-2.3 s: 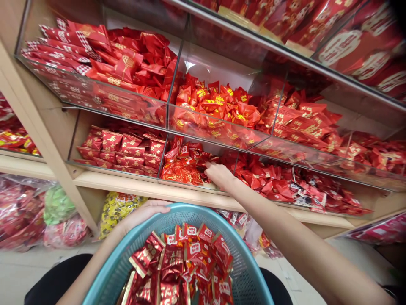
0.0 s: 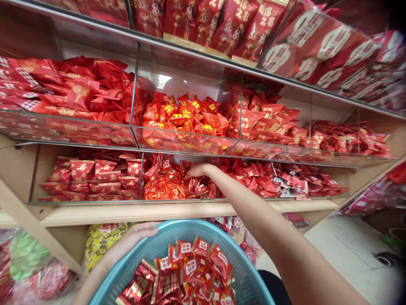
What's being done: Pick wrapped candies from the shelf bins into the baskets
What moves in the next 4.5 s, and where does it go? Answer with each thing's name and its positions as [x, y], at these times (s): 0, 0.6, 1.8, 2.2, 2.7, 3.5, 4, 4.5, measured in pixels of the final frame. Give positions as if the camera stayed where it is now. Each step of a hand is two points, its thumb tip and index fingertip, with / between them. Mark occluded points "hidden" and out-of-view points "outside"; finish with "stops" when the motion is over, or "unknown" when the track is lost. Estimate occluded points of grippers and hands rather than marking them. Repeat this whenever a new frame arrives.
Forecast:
teal plastic basket: [184, 270] [181, 274] [175, 304] outside [175, 295] [175, 280] stops
dark red candy with gold edges: hidden [188, 178] outside outside outside outside hidden hidden

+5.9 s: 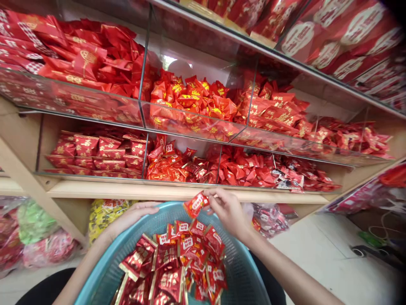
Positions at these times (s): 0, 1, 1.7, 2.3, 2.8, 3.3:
teal plastic basket: [174, 262] [173, 262] [173, 263] [173, 261] [174, 258] [176, 270]
orange-red candy with white label: [197, 203] [193, 222] [207, 215] [198, 218] [190, 220] [198, 224]
right hand: [208, 197]/[204, 197] [202, 215]/[208, 229] [212, 210]/[207, 213] [192, 224]/[194, 223] [189, 221]/[185, 215] [216, 217]/[218, 226]

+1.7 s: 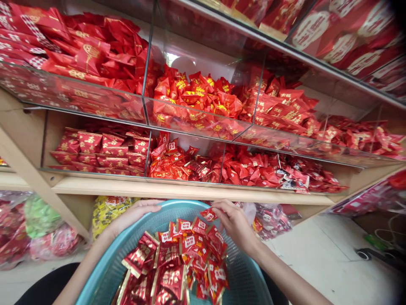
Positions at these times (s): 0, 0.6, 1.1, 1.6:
orange-red candy with white label: [209, 214] [200, 217] [192, 219] [200, 223]
right hand: [214, 209]/[209, 211] [194, 223]/[196, 221] [191, 219]/[187, 213] [218, 216]/[220, 225]

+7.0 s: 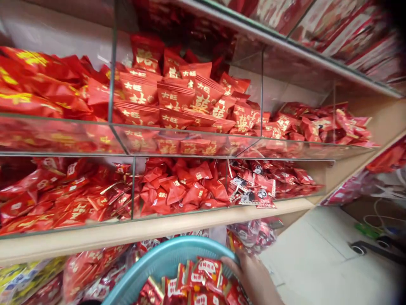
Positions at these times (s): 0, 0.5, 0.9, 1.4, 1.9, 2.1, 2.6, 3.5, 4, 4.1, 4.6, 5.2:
teal plastic basket: [181, 278] [186, 272] outside outside [182, 294] [185, 295] outside outside outside outside outside outside
orange-red candy with white label: [208, 268] [208, 260] [210, 272] [211, 286] [203, 261] [201, 260] [202, 262] [201, 268] stops
red pillow candy packet with gold emblem: hidden hidden hidden hidden hidden hidden hidden [172, 303] outside outside outside [171, 296]
right hand: [226, 259]/[232, 258] [225, 247]/[230, 249] [228, 260]/[234, 261] [227, 263]/[236, 268] [223, 240]/[228, 238] [233, 225]/[237, 234] [223, 177]/[221, 179] outside outside outside outside [192, 289]/[194, 296]

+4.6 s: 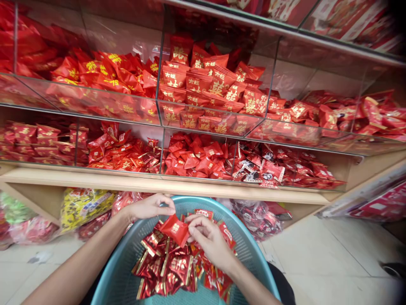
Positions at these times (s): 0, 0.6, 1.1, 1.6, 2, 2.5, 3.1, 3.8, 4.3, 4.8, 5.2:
teal plastic basket: [185, 258] [183, 266] [182, 274] [183, 272] [184, 267] [184, 266] [185, 251] [182, 253] [181, 260] [183, 266] [181, 271]
red pillow candy packet with gold emblem: [175, 230] [181, 224] [183, 236] outside outside outside hidden hidden [157, 301] outside outside
red pillow candy packet with gold emblem: hidden hidden hidden hidden hidden hidden hidden [215, 171] [220, 183] [149, 294] [151, 303]
left hand: [176, 213]/[174, 217] [178, 210]/[175, 214] [179, 204]/[183, 206] [180, 205]/[183, 207] [180, 205]/[183, 205] [180, 205]/[183, 205] [181, 207]/[181, 208] [179, 208]/[178, 212] stops
right hand: [191, 230]/[190, 230] [195, 222]/[196, 229] [193, 234]/[196, 238] outside outside [178, 296]/[175, 299] [173, 261]/[175, 272] [216, 172]/[213, 172] [233, 189]/[227, 185] outside outside

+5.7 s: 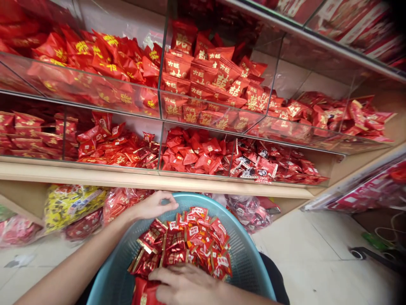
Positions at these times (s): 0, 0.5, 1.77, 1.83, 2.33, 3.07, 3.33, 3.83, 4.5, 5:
teal plastic basket: [182, 256] [181, 241] [179, 256] [181, 258] [182, 260] [180, 244] [183, 240] [182, 240] [182, 246] [182, 254]
red pillow candy packet with gold emblem: hidden hidden [181, 247] [172, 267] [140, 296] hidden hidden hidden hidden hidden
red pillow candy packet with gold emblem: hidden hidden hidden hidden hidden hidden hidden [194, 157] [189, 180] [194, 291]
right hand: [162, 304]/[154, 299] [203, 179]/[199, 179] [199, 246]/[206, 257] [191, 262]/[198, 272] [158, 292]/[161, 300] [187, 207]/[187, 213] [205, 166]/[201, 165] [199, 162]/[197, 162] [210, 186]/[203, 184] outside/[207, 304]

